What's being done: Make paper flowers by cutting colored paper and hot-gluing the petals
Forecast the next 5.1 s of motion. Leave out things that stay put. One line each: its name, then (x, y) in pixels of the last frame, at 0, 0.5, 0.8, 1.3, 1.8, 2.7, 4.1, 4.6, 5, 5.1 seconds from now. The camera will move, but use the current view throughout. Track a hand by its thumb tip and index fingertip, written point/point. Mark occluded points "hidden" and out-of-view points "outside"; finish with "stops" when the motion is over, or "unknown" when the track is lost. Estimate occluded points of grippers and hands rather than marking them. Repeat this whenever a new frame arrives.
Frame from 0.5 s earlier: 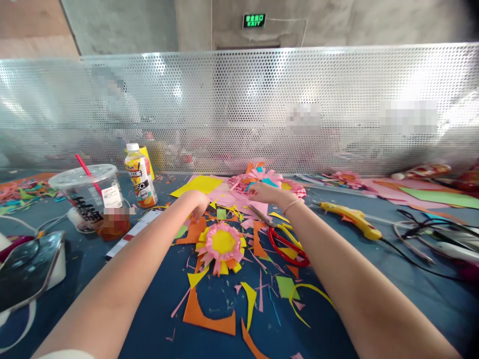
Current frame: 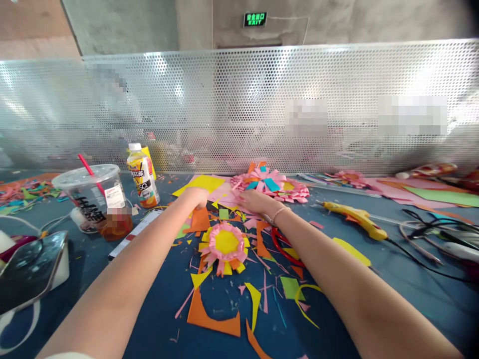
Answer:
large pink paper sheet: (223, 194) (227, 194) (231, 197) (229, 181) (246, 126) (219, 179) (224, 187) stops
pale peach paper rectangle: hidden hidden hidden hidden (240, 201) (240, 201) (205, 190) (203, 188) (199, 181) (199, 181)
red-handled scissors: (280, 244) (280, 244) (280, 244) (280, 244) (280, 244) (280, 244) (283, 238) (278, 232) (251, 249) (249, 248)
left hand: (196, 210)/(201, 208) (211, 204)/(219, 198) (211, 200)/(215, 194) (204, 178)/(203, 178) (170, 113)/(180, 109) (206, 194)/(209, 188) (205, 196)/(205, 195) (202, 192)/(204, 191) (205, 193)/(200, 189) (208, 195)/(205, 190)
right hand: (237, 203)/(241, 201) (239, 201)/(238, 196) (249, 192)/(243, 189) (263, 159)/(261, 151) (346, 108)/(324, 91) (255, 208)/(251, 201) (285, 236)/(285, 234) (260, 212)/(268, 209) (243, 229)/(248, 224) (244, 229)/(247, 225)

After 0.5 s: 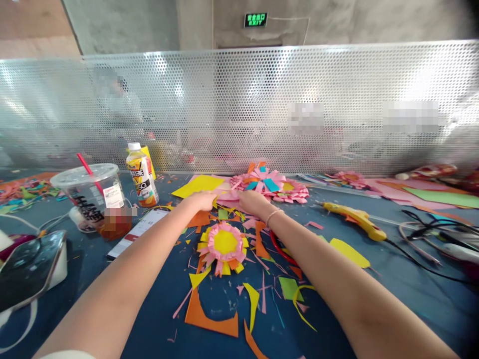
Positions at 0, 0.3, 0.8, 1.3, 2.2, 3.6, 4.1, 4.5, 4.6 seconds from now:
large pink paper sheet: (227, 194) (230, 197) (228, 182) (245, 127) (218, 179) (223, 187) stops
pale peach paper rectangle: hidden hidden hidden (239, 202) (239, 202) (204, 190) (202, 188) (198, 181) (199, 181)
red-handled scissors: (277, 243) (277, 243) (277, 243) (277, 243) (277, 243) (282, 239) (276, 233) (249, 250) (248, 248)
left hand: (210, 205)/(219, 198) (211, 200)/(215, 195) (203, 178)/(203, 178) (169, 114)/(180, 109) (206, 194)/(209, 189) (204, 197)/(204, 195) (201, 192)/(203, 191) (204, 193)/(200, 189) (207, 195)/(204, 190)
right hand: (238, 202)/(238, 196) (249, 192)/(243, 189) (263, 160)/(261, 151) (345, 109)/(323, 92) (254, 209)/(250, 201) (284, 237)/(284, 235) (259, 212)/(267, 209) (242, 229)/(247, 225) (243, 230)/(246, 226)

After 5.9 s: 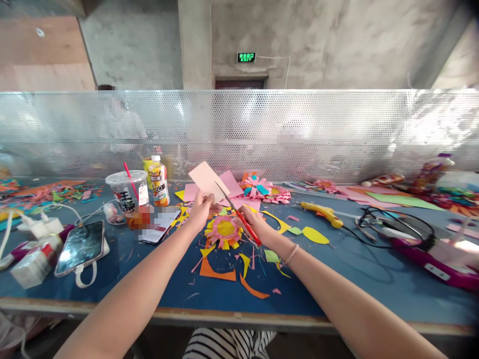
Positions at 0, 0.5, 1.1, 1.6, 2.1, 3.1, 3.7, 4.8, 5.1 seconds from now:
pale peach paper rectangle: (208, 182) (216, 184) (216, 184) (220, 188) (219, 188) (225, 196) (226, 198) (232, 205) (233, 209)
left hand: (215, 194)/(212, 193) (223, 198)/(219, 197) (221, 198)/(219, 199) (226, 204)/(223, 205) (217, 195)/(216, 201) (225, 201)/(224, 207) (229, 204)/(222, 213) (233, 209)/(225, 217) (236, 213)/(229, 220)

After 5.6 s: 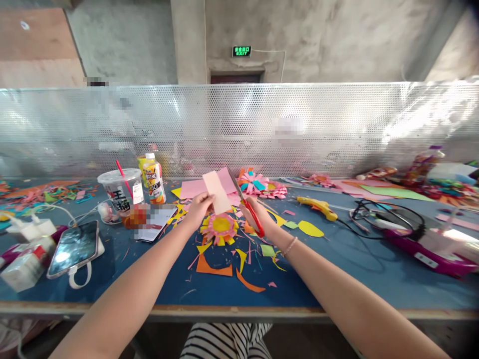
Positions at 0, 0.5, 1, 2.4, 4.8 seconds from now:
pale peach paper rectangle: (216, 192) (204, 202) (201, 202) hidden (206, 206)
red-handled scissors: (248, 205) (255, 204) (242, 220) (252, 230) (252, 230)
left hand: (215, 196)/(214, 202) (204, 208)/(200, 212) (206, 212)/(208, 212) (218, 205)/(215, 213) (210, 229)/(189, 269)
right hand: (240, 205)/(244, 209) (249, 207)/(256, 203) (239, 216)/(243, 212) (255, 216)/(251, 209) (248, 228)/(242, 238)

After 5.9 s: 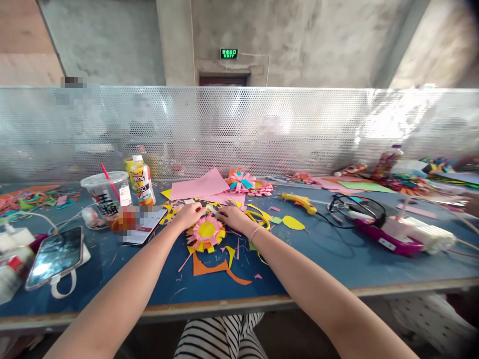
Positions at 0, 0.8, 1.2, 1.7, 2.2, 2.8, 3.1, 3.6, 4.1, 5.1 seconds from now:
narrow pale peach paper strip: (212, 209) (221, 199) (214, 208) (208, 200) (209, 200) (209, 196) (209, 197) (215, 194) (217, 194) (220, 197)
left hand: (204, 208)/(200, 214) (209, 209)/(208, 211) (213, 209)/(212, 210) (207, 202)/(205, 207) (210, 201)/(208, 205) (212, 202)/(211, 207) (214, 203)/(209, 200) (212, 201)/(214, 201) (217, 204)/(216, 206) (219, 207)/(216, 212)
right hand: (216, 214)/(219, 218) (221, 203)/(222, 205) (215, 209)/(218, 210) (217, 209)/(217, 210) (226, 207)/(216, 196) (215, 211)/(211, 211) (215, 208)/(214, 208) (216, 202)/(219, 204) (218, 200)/(221, 196) (219, 196)/(223, 203)

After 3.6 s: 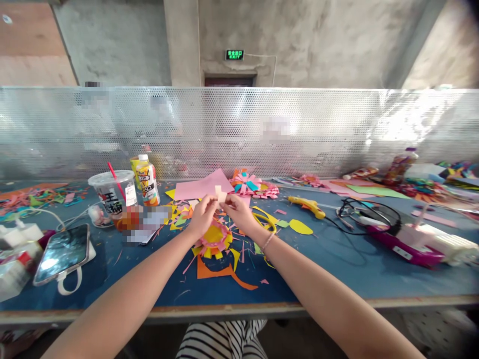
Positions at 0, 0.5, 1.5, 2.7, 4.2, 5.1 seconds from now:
narrow pale peach paper strip: (220, 195) (222, 195) (225, 198) (222, 198) (221, 207) (222, 201)
left hand: (217, 202)/(219, 202) (222, 206)/(221, 208) (224, 209)/(221, 213) (218, 202)/(217, 205) stops
right hand: (221, 204)/(223, 205) (223, 202)/(226, 198) (225, 197)/(228, 205) (226, 198)/(229, 199) (234, 203)/(227, 206) (226, 201)/(226, 201)

